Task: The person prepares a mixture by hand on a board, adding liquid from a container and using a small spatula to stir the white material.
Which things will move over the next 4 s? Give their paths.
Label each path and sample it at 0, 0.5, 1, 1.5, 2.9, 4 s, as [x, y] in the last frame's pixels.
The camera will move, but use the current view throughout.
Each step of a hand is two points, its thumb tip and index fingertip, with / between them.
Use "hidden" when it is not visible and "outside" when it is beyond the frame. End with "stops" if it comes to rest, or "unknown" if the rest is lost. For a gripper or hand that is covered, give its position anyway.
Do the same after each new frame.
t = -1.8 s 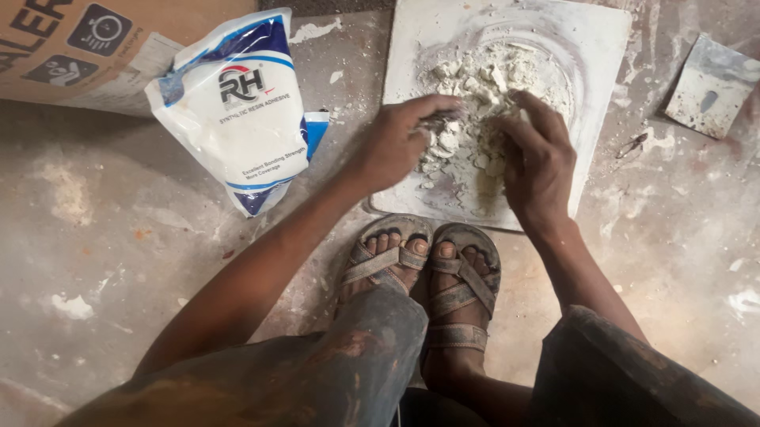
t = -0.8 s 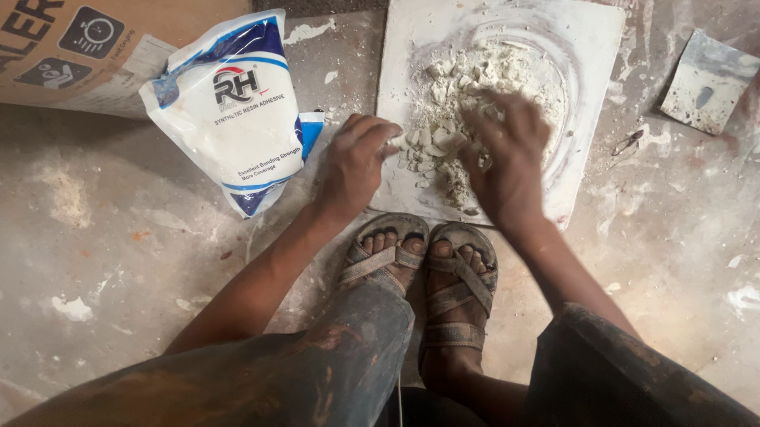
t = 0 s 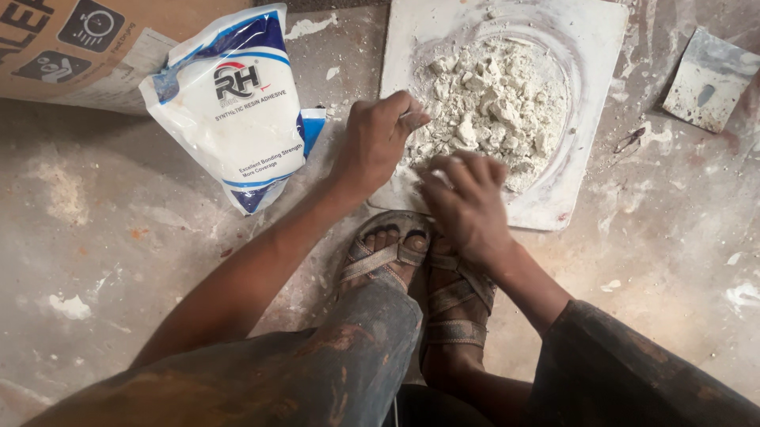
left hand: [430, 116]/[414, 121] [440, 120]/[436, 109] [436, 119]/[442, 110] [445, 118]/[448, 108] [431, 175]/[455, 147] [452, 125]/[465, 108]
right hand: [410, 190]/[417, 172] [407, 191]/[408, 178] [481, 183]/[488, 190] [538, 99]/[570, 38] [459, 169]/[461, 133] [490, 75]/[504, 67]

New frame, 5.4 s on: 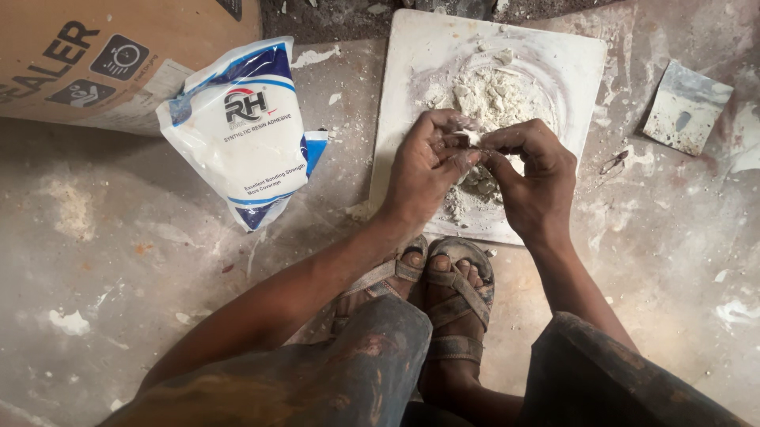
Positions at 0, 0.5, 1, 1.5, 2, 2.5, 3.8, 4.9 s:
small white lump: [471, 139] [476, 142] [473, 144] [473, 145] [472, 149] [470, 151] [471, 145] [483, 152]
left hand: [477, 159]/[467, 123] [468, 154]/[471, 131] [470, 157]/[472, 131] [463, 160]/[465, 133] [470, 167]/[475, 131] [471, 169]/[479, 132] [473, 159]/[468, 143] [483, 158]/[483, 147]

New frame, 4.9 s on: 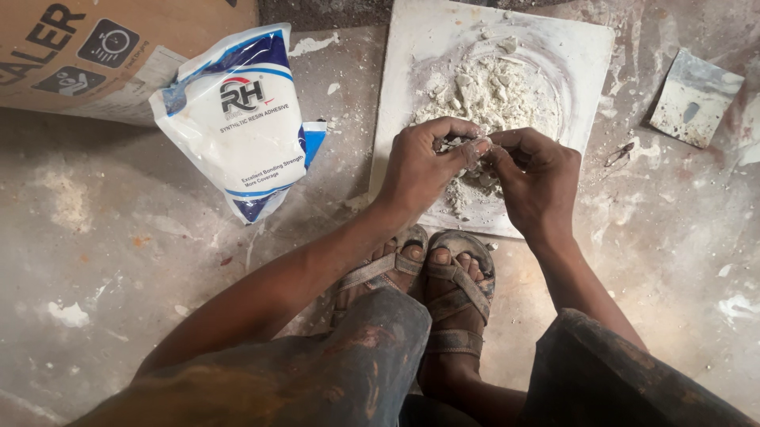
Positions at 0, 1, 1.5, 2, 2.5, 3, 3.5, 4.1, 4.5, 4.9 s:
pile of lumpy white powder: [487, 111] [487, 111] [497, 129] [496, 125] [491, 129] [487, 128] [487, 124] [489, 109] [478, 127] [476, 120]
left hand: [482, 148]/[482, 137] [441, 155]/[463, 126] [451, 138]/[491, 108] [426, 163]/[453, 132] [410, 144]/[455, 141] [431, 126]/[466, 122] [449, 136]/[457, 127] [473, 95]/[473, 62] [486, 91]/[493, 38] [463, 135]/[472, 80]
right hand: [488, 147]/[486, 144] [580, 101]/[583, 100] [521, 213]/[552, 180] [493, 170]/[503, 140] [533, 138]/[516, 122] [525, 150]/[504, 121] [525, 75]/[520, 24] [534, 102]/[515, 51] [518, 81]/[513, 25] [492, 143]/[496, 75]

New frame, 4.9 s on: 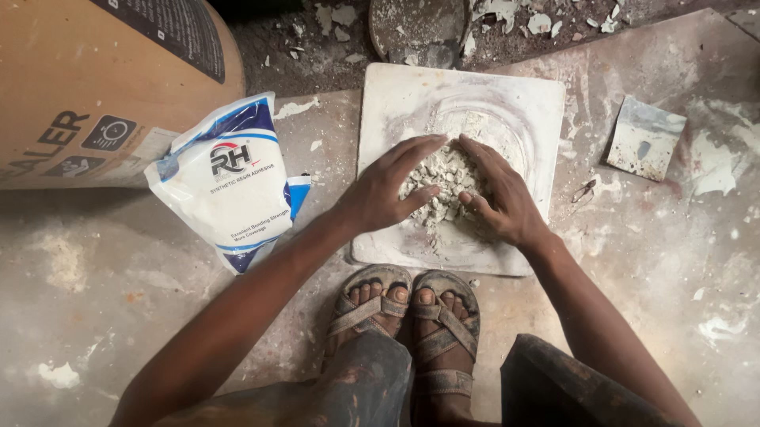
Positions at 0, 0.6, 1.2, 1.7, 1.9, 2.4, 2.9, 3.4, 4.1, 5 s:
pile of lumpy white powder: [442, 185] [454, 179] [457, 184] [458, 192] [462, 180] [457, 168] [455, 177] stops
left hand: [437, 190]/[442, 141] [441, 183]/[449, 142] [446, 160]/[438, 155] [436, 193]/[451, 161] [443, 216]/[455, 173] [422, 188]/[446, 170] [416, 170]/[442, 156] [413, 177]/[439, 155] [422, 183]/[439, 184] [422, 200]/[450, 194]
right hand: [463, 197]/[464, 135] [442, 201]/[456, 146] [469, 177]/[466, 160] [456, 210]/[475, 152] [447, 220]/[479, 164] [478, 200]/[464, 173] [481, 185]/[464, 170] [486, 191]/[458, 157] [480, 189]/[469, 167] [460, 210]/[464, 199]

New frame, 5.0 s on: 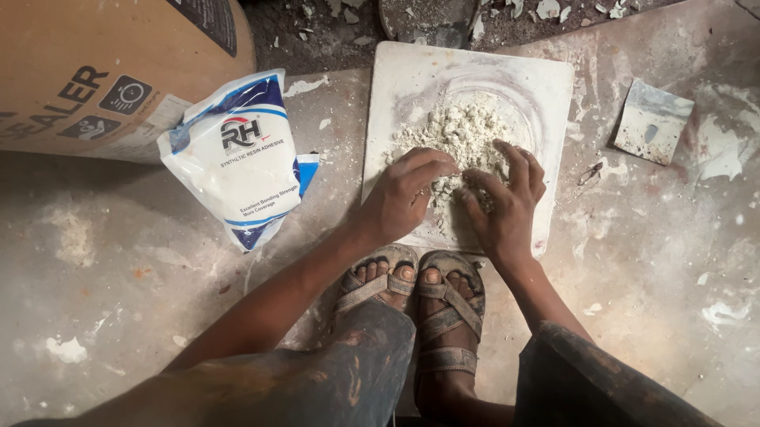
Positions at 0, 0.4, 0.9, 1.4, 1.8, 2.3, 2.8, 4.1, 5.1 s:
small white lump: hidden [503, 173] [475, 192] [468, 183] [487, 188] hidden hidden hidden hidden
left hand: [428, 179]/[456, 173] [420, 181]/[442, 170] [421, 188]/[443, 167] [465, 192]/[461, 180] [452, 191]/[460, 185] [421, 193]/[448, 180] [448, 208]/[446, 146] [436, 215]/[448, 173] [448, 218]/[451, 198]
right hand: [465, 192]/[469, 181] [503, 181]/[499, 171] [473, 193]/[474, 182] [479, 194]/[477, 187] [503, 192]/[499, 191] [524, 182]/[530, 164] [486, 208]/[503, 171] [523, 187]/[510, 172] [468, 205]/[465, 201]

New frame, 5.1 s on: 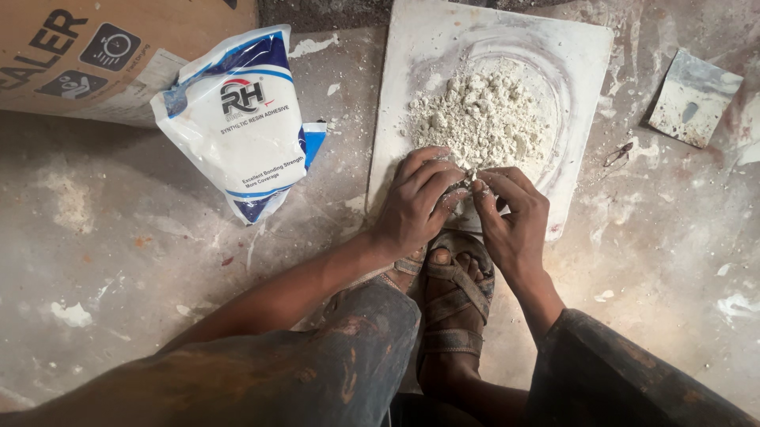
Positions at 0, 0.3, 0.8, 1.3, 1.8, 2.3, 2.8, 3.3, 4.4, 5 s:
pile of lumpy white powder: [477, 125] [477, 125] [477, 125] [477, 125] [477, 125] [477, 125] [479, 126] [475, 126] [464, 138] [464, 138]
small white lump: [468, 179] [466, 182] [463, 190] [463, 201] hidden hidden hidden hidden hidden hidden
left hand: [456, 195]/[460, 174] [445, 189]/[458, 174] [457, 191]/[465, 172] [446, 191]/[459, 186] [453, 192]/[450, 184] [411, 176]/[438, 150] [418, 172]/[430, 144] [420, 171]/[430, 144] [486, 125]/[487, 75] [487, 185]/[510, 166]
right hand: [478, 182]/[475, 177] [476, 187]/[473, 179] [471, 190]/[466, 197] [469, 210]/[468, 186] [567, 123]/[559, 112] [465, 173]/[462, 156] [454, 170]/[453, 156] [474, 163]/[475, 155] [490, 167]/[482, 114] [518, 110]/[562, 46]

